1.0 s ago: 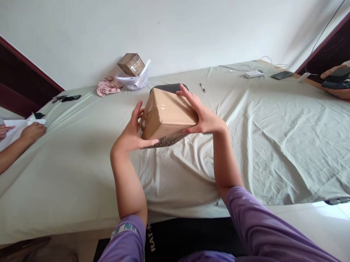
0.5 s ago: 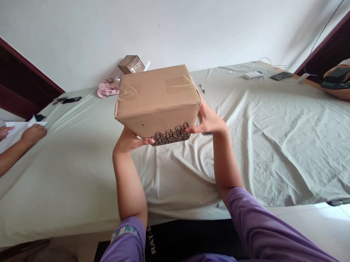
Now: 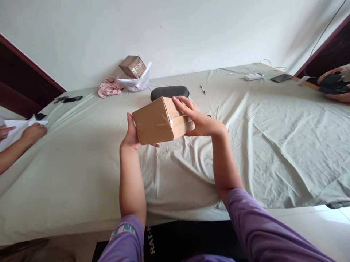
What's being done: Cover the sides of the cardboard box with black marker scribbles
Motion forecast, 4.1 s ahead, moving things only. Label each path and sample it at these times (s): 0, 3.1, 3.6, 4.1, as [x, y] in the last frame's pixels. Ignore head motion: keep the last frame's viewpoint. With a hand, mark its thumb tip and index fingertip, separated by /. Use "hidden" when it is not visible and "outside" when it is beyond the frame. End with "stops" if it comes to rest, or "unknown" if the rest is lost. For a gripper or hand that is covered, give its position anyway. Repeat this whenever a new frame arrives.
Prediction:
cardboard box with black scribbles: [162, 121] hidden [164, 106] [163, 109]

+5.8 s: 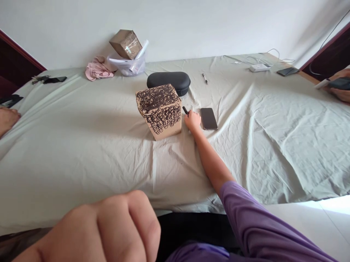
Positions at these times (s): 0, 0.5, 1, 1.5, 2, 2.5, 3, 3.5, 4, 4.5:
cardboard box with black scribbles: [160, 111] [160, 111] [162, 114] [163, 117] [158, 118] [156, 117] [150, 113] [154, 110] stops
black marker pen: [186, 112] [191, 109] [187, 114] [209, 98] [181, 117] [178, 117] [194, 108] [186, 111] [189, 106] [200, 106]
black marker cap: hidden hidden hidden [185, 113] [185, 113] [185, 113] [185, 113] [180, 104] [174, 93] [143, 106]
right hand: [187, 116]/[187, 115] [190, 111]/[188, 111] [189, 116]/[188, 111] [191, 90]/[192, 93] [165, 116]/[166, 119] [164, 117]/[169, 120] [186, 98]/[182, 102] [184, 114]/[184, 107] [178, 101]/[179, 92] [185, 91]/[175, 94]

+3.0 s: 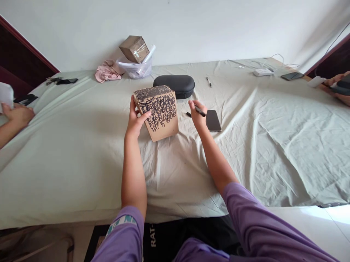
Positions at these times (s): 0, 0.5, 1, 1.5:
black marker pen: [199, 110] [190, 113] [194, 108] [206, 106]
black marker cap: [189, 114] [185, 105] [180, 94] [154, 106]
left hand: [152, 111]/[139, 95] [152, 112]/[137, 89] [149, 110]/[140, 91] [158, 108]/[155, 104]
right hand: [191, 100]/[187, 103] [188, 115]/[188, 108] [184, 102]/[185, 94] [193, 92]/[183, 95]

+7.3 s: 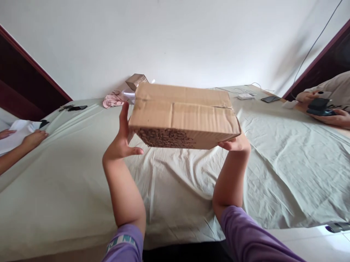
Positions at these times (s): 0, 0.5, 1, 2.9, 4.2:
cardboard box with black scribbles: [183, 116] [183, 129] [178, 103] [169, 114] [169, 103]
left hand: [147, 157]/[134, 102] [160, 153]/[133, 111] [161, 140]/[133, 105] [152, 115]/[153, 113] [139, 117]/[151, 118]

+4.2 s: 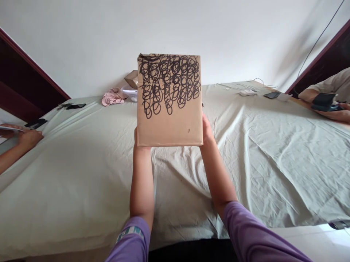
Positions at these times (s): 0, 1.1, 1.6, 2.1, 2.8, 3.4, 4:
cardboard box with black scribbles: [170, 100] [172, 112] [169, 120] [171, 124] [166, 135] [165, 135] [159, 134]
black marker pen: hidden hidden hidden hidden [186, 131] [188, 120] [181, 139]
left hand: [139, 115]/[152, 116] [162, 147]/[159, 130] [158, 136]/[145, 100] [162, 132]/[145, 100] [160, 140]/[150, 114] [159, 132]/[146, 115] [149, 121]/[141, 122]

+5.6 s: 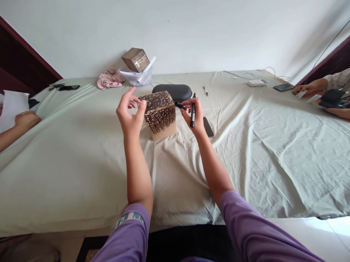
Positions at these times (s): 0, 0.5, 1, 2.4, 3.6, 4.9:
black marker pen: [193, 112] [200, 115] [197, 119] [186, 128] [185, 132] [183, 131]
black marker cap: [179, 105] [161, 105] [173, 110] hidden hidden hidden
left hand: [146, 104]/[134, 88] [167, 107]/[170, 101] [173, 112]/[177, 99] [159, 119]/[141, 97] [185, 146]/[184, 132] [180, 139]/[184, 135]
right hand: [183, 111]/[188, 108] [186, 107]/[181, 95] [182, 108]/[182, 111] [190, 131]/[184, 125] [189, 124]/[184, 122] [190, 127]/[183, 122]

